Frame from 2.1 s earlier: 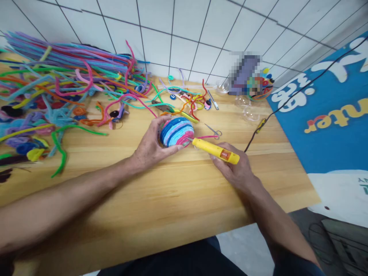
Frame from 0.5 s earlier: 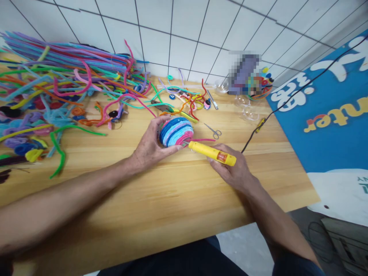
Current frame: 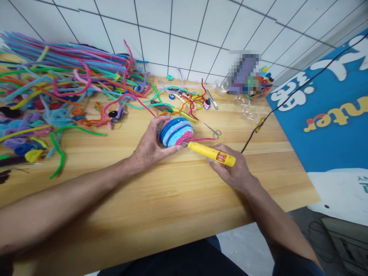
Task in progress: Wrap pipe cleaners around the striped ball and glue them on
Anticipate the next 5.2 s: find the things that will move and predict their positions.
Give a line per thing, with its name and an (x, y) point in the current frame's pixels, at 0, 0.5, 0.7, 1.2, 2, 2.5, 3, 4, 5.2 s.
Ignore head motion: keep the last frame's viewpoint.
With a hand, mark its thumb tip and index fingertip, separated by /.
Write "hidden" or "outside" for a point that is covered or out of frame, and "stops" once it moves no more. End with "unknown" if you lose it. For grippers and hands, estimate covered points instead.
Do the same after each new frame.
yellow hot glue gun: (213, 154) (217, 150) (218, 149) (247, 132) (246, 126) stops
pink pipe cleaner: (200, 139) (200, 139) (200, 139) (200, 139) (200, 139) (202, 141) (203, 144) (193, 143) (188, 142)
right hand: (209, 159)/(206, 156) (214, 155)/(211, 152) (216, 154)/(211, 151) (231, 138)/(229, 137) (210, 142)/(214, 129) (188, 138)/(192, 143) stops

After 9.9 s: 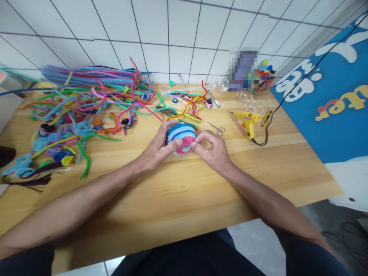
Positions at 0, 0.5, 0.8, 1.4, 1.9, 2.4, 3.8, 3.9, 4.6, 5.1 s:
yellow hot glue gun: (248, 120) (248, 120) (248, 120) (248, 120) (248, 120) (248, 120) (221, 138) (220, 140) (219, 142) (217, 146)
pink pipe cleaner: (190, 143) (190, 144) (190, 142) (190, 143) (190, 143) (189, 141) (188, 135) stops
left hand: (182, 141)/(178, 124) (189, 147)/(178, 126) (187, 144)/(173, 123) (189, 147)/(177, 124) (189, 148)/(178, 124) (187, 147)/(174, 123) (185, 143)/(171, 120) stops
right hand: (191, 143)/(196, 148) (190, 144)/(196, 149) (191, 142)/(196, 148) (191, 143)/(196, 148) (191, 143)/(197, 148) (189, 142)/(195, 146) (215, 145)/(214, 146) (215, 146)/(215, 148) (215, 148)/(214, 148) (215, 151)/(210, 145)

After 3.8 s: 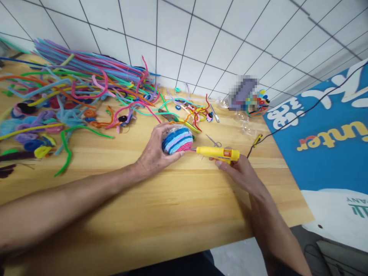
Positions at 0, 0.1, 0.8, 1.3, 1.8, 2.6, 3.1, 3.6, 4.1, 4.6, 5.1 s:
yellow hot glue gun: (219, 154) (218, 155) (217, 157) (215, 161) stops
right hand: (213, 160)/(211, 160) (212, 161)/(211, 162) (212, 163)/(211, 162) (212, 165)/(208, 159) (210, 167)/(207, 157) (210, 166)/(207, 157) (212, 166)/(209, 159) (211, 165)/(208, 159) stops

